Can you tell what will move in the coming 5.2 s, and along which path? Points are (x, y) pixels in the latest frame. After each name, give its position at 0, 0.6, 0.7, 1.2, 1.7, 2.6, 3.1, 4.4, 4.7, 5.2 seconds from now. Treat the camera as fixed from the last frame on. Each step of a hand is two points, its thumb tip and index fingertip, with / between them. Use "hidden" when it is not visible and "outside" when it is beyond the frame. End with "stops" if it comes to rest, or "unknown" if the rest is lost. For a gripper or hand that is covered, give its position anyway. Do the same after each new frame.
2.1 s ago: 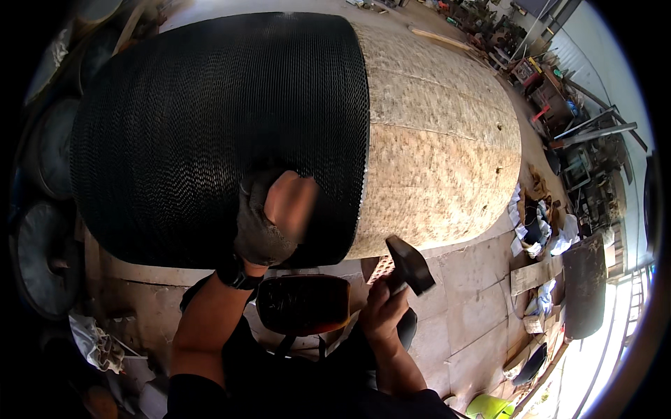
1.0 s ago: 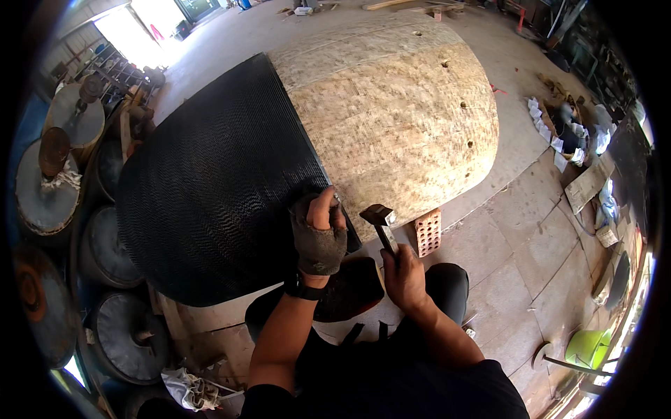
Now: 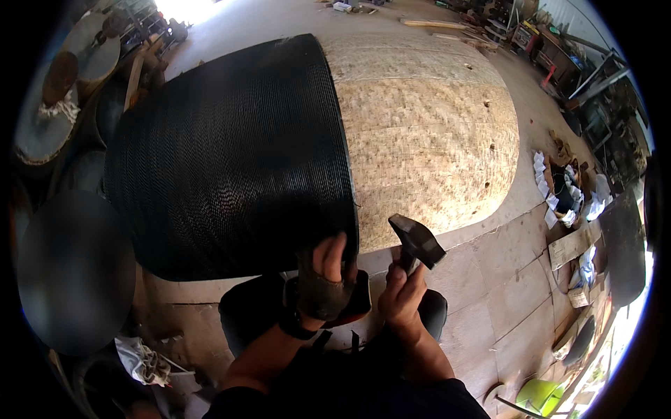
metal hammer: (412, 251) (408, 248) (425, 258) (386, 229) (425, 254) (410, 248) (379, 247) (386, 260) (388, 260) (399, 266)
large wooden drum half wrapped in black cord: (317, 153) (317, 153) (317, 153) (317, 153) (317, 153) (317, 153) (318, 156) (321, 168) stops
left hand: (352, 263)/(341, 231) (355, 306)/(357, 303) (354, 306)/(356, 302) (356, 308)/(354, 301) (361, 309)/(362, 303) (333, 246)/(336, 230) (296, 184)/(305, 173) (357, 243)/(360, 220) (360, 242)/(358, 217) (354, 310)/(354, 295)
right hand: (390, 262)/(397, 256) (391, 266)/(390, 265) (386, 261)/(388, 263) (385, 256)/(389, 261) (393, 261)/(394, 261) (384, 258)/(394, 257) (375, 260)/(384, 256) (385, 281)/(392, 275) (384, 278)/(392, 273) (388, 286)/(392, 279)

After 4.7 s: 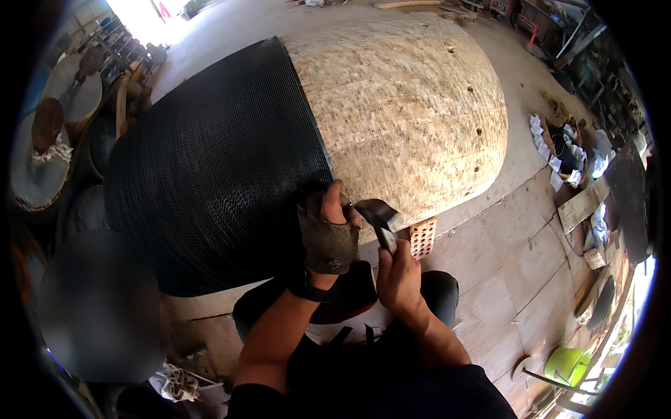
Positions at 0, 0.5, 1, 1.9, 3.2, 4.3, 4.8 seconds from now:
metal hammer: (383, 227) (396, 233) (395, 226) (405, 238) (390, 222) (384, 255) (388, 262)
large wooden drum half wrapped in black cord: (310, 147) (310, 147) (310, 147) (310, 147) (310, 147) (311, 157) (316, 168)
left hand: (348, 210)/(338, 180) (357, 290)/(354, 273) (362, 297)/(365, 289) (367, 300)/(361, 292) (333, 265)/(332, 244) (269, 186)/(278, 167) (346, 245)/(353, 228)
right hand: (381, 248)/(389, 242) (387, 257)/(390, 249) (382, 251)/(387, 249) (393, 259)/(390, 259) (387, 249)/(391, 248) (383, 276)/(392, 270) (390, 286)/(396, 280)

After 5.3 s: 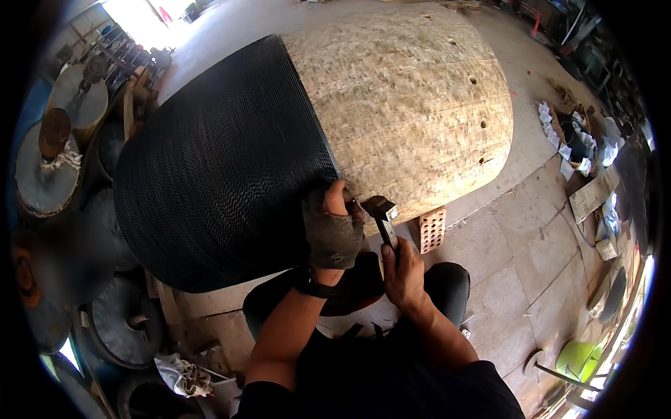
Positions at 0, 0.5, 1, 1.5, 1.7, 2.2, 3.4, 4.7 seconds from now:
metal hammer: (384, 223) (383, 217) (382, 215) (414, 235) (383, 216) (414, 237) (388, 216) (395, 249)
large wooden drum half wrapped in black cord: (315, 141) (315, 141) (315, 141) (315, 141) (315, 141) (315, 141) (312, 148) (325, 168)
left hand: (351, 214)/(344, 187) (356, 214)/(344, 185) (360, 266)/(358, 249) (372, 285)/(367, 272) (376, 288)/(371, 277) (356, 264)/(349, 249) (290, 171)/(289, 155) (361, 240)/(360, 219)
right hand: (386, 248)/(391, 243) (388, 243)/(395, 236) (385, 243)/(395, 232) (398, 251)/(397, 250) (390, 245)/(393, 247) (397, 252)/(399, 250) (388, 244)/(395, 241) (395, 272)/(402, 265)

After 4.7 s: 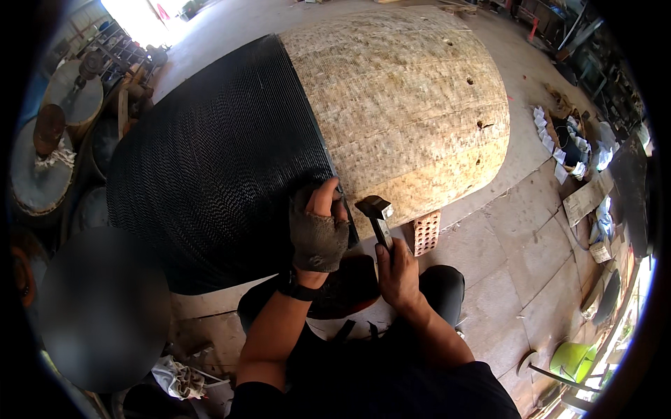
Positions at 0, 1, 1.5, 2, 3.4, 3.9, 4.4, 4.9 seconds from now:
metal hammer: (379, 222) (401, 226) (379, 216) (407, 226) (400, 219) (381, 232) (385, 243) (385, 241)
large wooden drum half wrapped in black cord: (311, 144) (311, 144) (311, 144) (311, 144) (309, 143) (313, 153) (316, 163) (316, 163)
left hand: (339, 206)/(336, 177) (363, 289)/(358, 276) (369, 287)/(365, 282) (362, 291)/(359, 283) (285, 184)/(295, 167) (277, 181)/(283, 162) (346, 234)/(351, 216) (356, 226)/(350, 202)
right hand: (378, 248)/(386, 241) (383, 250)/(388, 243) (380, 243)/(386, 239) (391, 250)/(390, 247) (380, 240)/(389, 234) (380, 252)/(390, 248) (387, 267)/(397, 262) (387, 261)/(393, 255)

